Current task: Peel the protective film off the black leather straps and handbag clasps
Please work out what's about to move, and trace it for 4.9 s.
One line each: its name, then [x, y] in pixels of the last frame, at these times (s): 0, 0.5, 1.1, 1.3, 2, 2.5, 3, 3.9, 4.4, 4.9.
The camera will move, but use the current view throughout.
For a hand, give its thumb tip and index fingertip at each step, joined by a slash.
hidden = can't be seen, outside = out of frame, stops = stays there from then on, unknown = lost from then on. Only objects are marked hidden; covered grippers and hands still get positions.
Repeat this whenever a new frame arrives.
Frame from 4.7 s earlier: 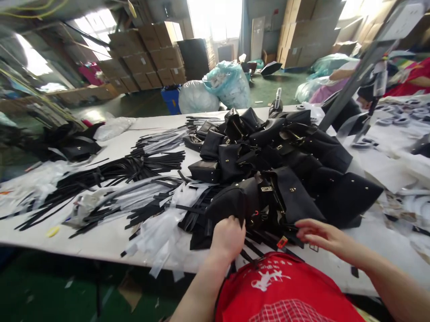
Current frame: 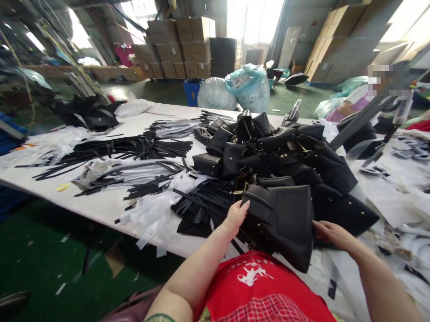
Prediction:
black leather handbag with gold clasp: [281, 219] [303, 240] [301, 234] [301, 229] [307, 231] [304, 228] [304, 230] [313, 225] [338, 230] [308, 225]
left hand: [251, 201]/[249, 207] [275, 240]/[270, 244] [253, 239]/[255, 242] [259, 242]/[254, 244] [245, 230]/[244, 237] [248, 225]/[248, 229] [233, 221]/[228, 225] [248, 215]/[240, 228] [269, 227]/[258, 236] [258, 219]/[249, 226]
right hand: [314, 219]/[317, 222] [271, 224]/[266, 205] [265, 232]/[274, 238] [265, 231]/[272, 236] [256, 248]/[258, 240] [253, 241]/[257, 239] [257, 234]/[263, 236] [344, 199]/[352, 213] [368, 187]/[369, 193] [358, 188]/[344, 193]

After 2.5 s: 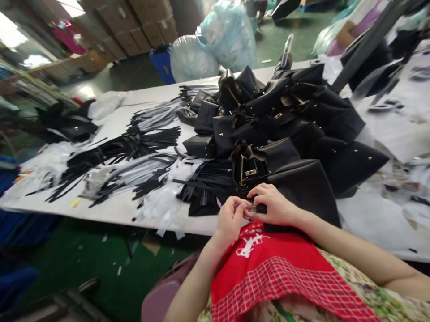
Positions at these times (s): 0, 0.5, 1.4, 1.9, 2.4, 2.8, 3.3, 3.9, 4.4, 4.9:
black leather handbag with gold clasp: [302, 192] [302, 194] [310, 190] [338, 192] [305, 189] [288, 186] [289, 186] [287, 186] stops
small scrap of protective film: hidden hidden hidden hidden hidden [281, 183] [281, 183] [279, 184] [246, 203] hidden
left hand: [244, 202]/[245, 206] [226, 204]/[223, 207] [244, 191]/[239, 204] [267, 198]/[258, 208] [255, 192]/[248, 201] [238, 201]/[235, 214] [272, 184]/[277, 186] [282, 179]/[277, 188] [249, 196]/[242, 201] [252, 201]/[253, 200]
right hand: [252, 215]/[256, 212] [256, 208]/[261, 208] [346, 154]/[355, 167] [376, 133]/[378, 140] [363, 136]/[346, 145] [340, 161]/[336, 171] [303, 174]/[311, 173] [303, 174]/[307, 175] [306, 179]/[310, 173] [297, 188]/[301, 175]

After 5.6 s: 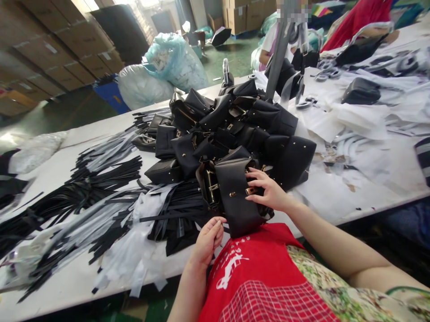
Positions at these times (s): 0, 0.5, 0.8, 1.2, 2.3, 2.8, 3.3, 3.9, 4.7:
black leather handbag with gold clasp: [239, 195] [235, 196] [234, 197] [236, 196] [254, 110] [177, 124] stops
black leather handbag with gold clasp: [234, 155] [234, 155] [234, 155] [234, 155] [234, 155] [245, 184] [252, 178] [239, 192] [250, 181]
left hand: [222, 222]/[225, 222] [228, 220]/[229, 223] [231, 217]/[231, 220] [232, 216]/[233, 220] [197, 233]/[204, 232] [193, 242]/[198, 242] [199, 236]/[203, 236] [195, 228]/[200, 227] [229, 224]/[229, 218]
right hand: [247, 199]/[247, 191] [243, 194]/[247, 190] [242, 194]/[248, 191] [240, 194]/[252, 193] [256, 85]/[246, 99] [199, 166]/[201, 162] [245, 187]/[245, 190] [219, 159]/[222, 168] [252, 170]/[250, 172]

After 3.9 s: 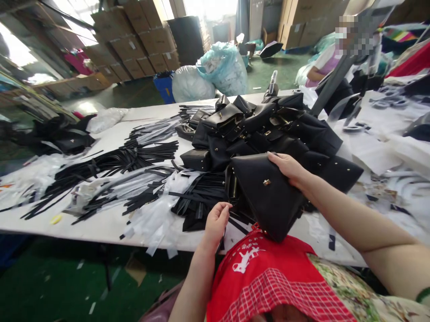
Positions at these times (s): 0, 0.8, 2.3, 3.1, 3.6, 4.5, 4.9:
black leather handbag with gold clasp: [267, 192] [276, 189] [278, 191] [289, 206] [268, 217] [276, 217] [292, 197]
left hand: [230, 206]/[231, 209] [255, 217]/[255, 213] [269, 206]/[264, 209] [235, 191]/[233, 201] [242, 198]/[242, 199] [249, 204]/[246, 209] [265, 217]/[263, 222]
right hand: [265, 154]/[264, 163] [284, 177]/[281, 179] [288, 177]/[285, 178] [293, 200]/[289, 196] [257, 228]/[257, 226] [267, 209]/[273, 225] [279, 205]/[282, 226]

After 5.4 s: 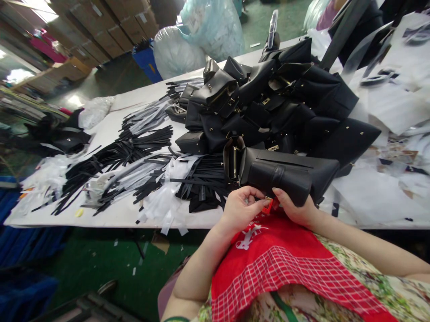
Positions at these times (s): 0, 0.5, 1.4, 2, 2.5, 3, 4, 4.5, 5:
black leather handbag with gold clasp: [286, 177] [287, 175] [283, 163] [242, 66] stops
black leather handbag with gold clasp: [234, 159] [234, 159] [234, 159] [234, 159] [234, 159] [232, 162] [232, 162] [236, 187] [253, 192]
left hand: [270, 201]/[264, 202] [275, 218]/[274, 223] [222, 200]/[225, 203] unknown
right hand: [273, 191]/[273, 198] [274, 183]/[276, 193] [293, 134]/[290, 164] [237, 126]/[238, 123] [265, 169]/[264, 170] [231, 192]/[235, 184] [254, 151]/[249, 148] [262, 165]/[241, 162] [263, 201]/[253, 196]

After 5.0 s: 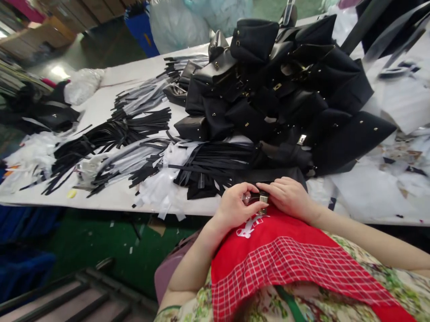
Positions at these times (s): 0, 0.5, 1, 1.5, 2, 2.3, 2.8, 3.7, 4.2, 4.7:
black leather handbag with gold clasp: [272, 182] [268, 179] [276, 181] [283, 177] [288, 176] [294, 173] [292, 177] [294, 179] [294, 182] [305, 177]
left hand: [266, 204]/[258, 194] [265, 199]/[261, 198] [265, 203]/[260, 204] [261, 204]/[257, 208] [260, 197]/[260, 202] [264, 198]/[259, 202] [260, 196]/[262, 195] [255, 194]/[256, 194] [266, 204]/[265, 204] [254, 190]/[254, 192]

